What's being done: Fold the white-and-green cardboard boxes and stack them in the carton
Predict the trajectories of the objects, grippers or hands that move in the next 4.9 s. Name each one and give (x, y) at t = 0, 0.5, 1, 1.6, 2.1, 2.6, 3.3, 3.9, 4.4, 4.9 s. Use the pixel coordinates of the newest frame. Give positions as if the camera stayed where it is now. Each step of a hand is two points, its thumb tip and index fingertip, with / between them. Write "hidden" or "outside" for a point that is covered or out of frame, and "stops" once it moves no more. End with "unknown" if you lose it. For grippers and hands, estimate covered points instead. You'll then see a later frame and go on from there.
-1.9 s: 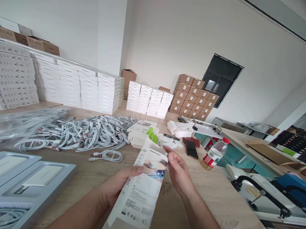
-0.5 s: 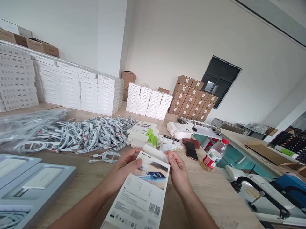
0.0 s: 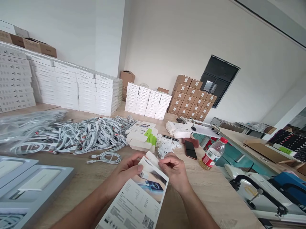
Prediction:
white-and-green cardboard box: (138, 198) (139, 202) (140, 201) (136, 200) (133, 191) (132, 190) (142, 204) (144, 154) (139, 145) (141, 152)
left hand: (146, 165)/(151, 158) (147, 171)/(151, 162) (146, 169)/(149, 155) (145, 168)/(149, 161) (139, 156)/(141, 151) (138, 155)/(140, 151) (144, 178)/(150, 166) (130, 146)/(127, 145) (122, 146)/(123, 145) (125, 148)/(128, 148)
right hand: (159, 163)/(160, 163) (160, 163)/(158, 165) (158, 168)/(159, 171) (156, 170)/(157, 172) (162, 163)/(156, 158) (160, 166)/(153, 159) (159, 172)/(158, 173) (164, 157)/(162, 157) (176, 148)/(176, 148) (168, 161)/(163, 159)

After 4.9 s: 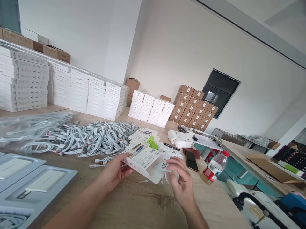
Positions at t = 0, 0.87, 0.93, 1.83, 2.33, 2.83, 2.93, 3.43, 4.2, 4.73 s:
white-and-green cardboard box: (144, 159) (145, 138) (144, 139) (121, 132) (149, 154) (152, 159) (152, 165) (134, 205) (137, 215) (138, 210)
plastic tray with charger and cable: (28, 194) (28, 194) (28, 194) (166, 160) (178, 156) (175, 157) (175, 157) (156, 168) (155, 170) (160, 169)
left hand: (129, 154)/(131, 154) (123, 153)/(129, 149) (122, 154)/(129, 149) (114, 145)/(114, 141) (140, 162)/(136, 156) (144, 169)/(144, 155) (135, 162)/(145, 161) (145, 170)/(149, 160) (147, 183)/(151, 176) (145, 179)/(145, 162)

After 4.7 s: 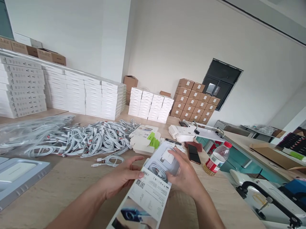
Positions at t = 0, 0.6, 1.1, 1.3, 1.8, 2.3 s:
white-and-green cardboard box: (141, 204) (145, 178) (140, 188) (138, 193) (138, 199) (140, 198)
left hand: (146, 174)/(146, 158) (140, 152)/(138, 145) (142, 159)/(144, 151) (144, 163)/(149, 156) (147, 170)/(151, 163) (147, 171)/(150, 159)
right hand: (169, 172)/(169, 152) (164, 159)/(169, 146) (167, 157)/(162, 159) (161, 162)/(159, 156) (159, 167)/(158, 167) (155, 171)/(156, 171)

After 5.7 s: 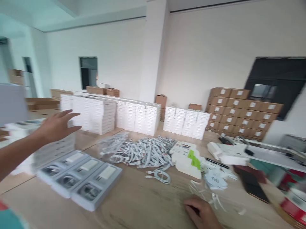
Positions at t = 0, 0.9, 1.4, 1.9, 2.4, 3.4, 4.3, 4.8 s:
white-and-green cardboard box: (186, 157) (185, 156) (184, 187) (198, 225) (194, 227) (190, 223) (189, 226) outside
small white hang tab: hidden hidden hidden hidden hidden hidden (230, 175) (205, 192)
left hand: (89, 120)/(81, 114) (187, 187)/(181, 192) (176, 173)/(183, 177) (194, 194)/(195, 189) (196, 203)/(196, 198) (191, 203)/(195, 187) (195, 205)/(195, 206) (198, 212)/(196, 217)
right hand: (186, 207)/(183, 213) (184, 168)/(183, 156) (198, 225)/(188, 206) (206, 198)/(202, 197) (207, 197)/(201, 198) (239, 176)/(233, 174) (234, 173)/(233, 180) (208, 185)/(209, 195)

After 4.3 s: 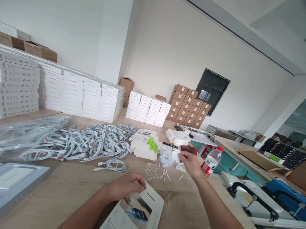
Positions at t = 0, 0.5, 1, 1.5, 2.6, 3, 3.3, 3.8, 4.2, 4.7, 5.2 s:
white-and-green cardboard box: (135, 213) (131, 225) (130, 227) outside (130, 228) (131, 223) (134, 222) (134, 214) (134, 214) (134, 212) (134, 210)
small white hang tab: (175, 156) (155, 174) (149, 188) (147, 192) (148, 189) (147, 183) (147, 180) (146, 176) (146, 175) hidden hidden
left hand: (145, 189)/(145, 190) (146, 195)/(144, 200) (149, 184)/(145, 195) (146, 190)/(144, 203) (145, 188)/(142, 198) (144, 182)/(143, 190) (146, 178)/(144, 186) (142, 179)/(141, 179) (142, 178)/(142, 175) (141, 177)/(141, 173) (145, 175)/(143, 172)
right hand: (178, 153)/(177, 159) (159, 167)/(158, 176) (149, 181)/(146, 182) (148, 184)/(143, 191) (158, 181)/(154, 185) (168, 174)/(166, 178) (154, 177)/(151, 177) (156, 176)/(151, 178) (158, 176)/(152, 176) (158, 175)/(152, 177) (155, 177)/(148, 180)

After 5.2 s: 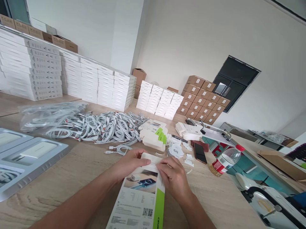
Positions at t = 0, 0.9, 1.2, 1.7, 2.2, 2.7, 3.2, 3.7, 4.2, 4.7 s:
white-and-green cardboard box: (139, 193) (144, 193) (146, 194) (145, 184) (143, 182) (153, 170) (155, 170) (148, 183) (144, 189) (146, 194)
left hand: (151, 162)/(150, 160) (153, 165)/(151, 165) (154, 163)/(149, 165) (148, 151)/(159, 158) (146, 154)/(167, 174) (154, 155)/(154, 160) (154, 154)/(144, 137) (150, 150)/(149, 150) (153, 156)/(152, 159) (154, 164)/(156, 164)
right hand: (162, 166)/(155, 168) (161, 167)/(161, 159) (161, 165)/(161, 161) (172, 156)/(169, 155) (166, 159)/(167, 161) (165, 161)/(158, 162) (170, 156)/(169, 143) (175, 153)/(165, 158) (166, 160)/(165, 160) (167, 160)/(163, 162)

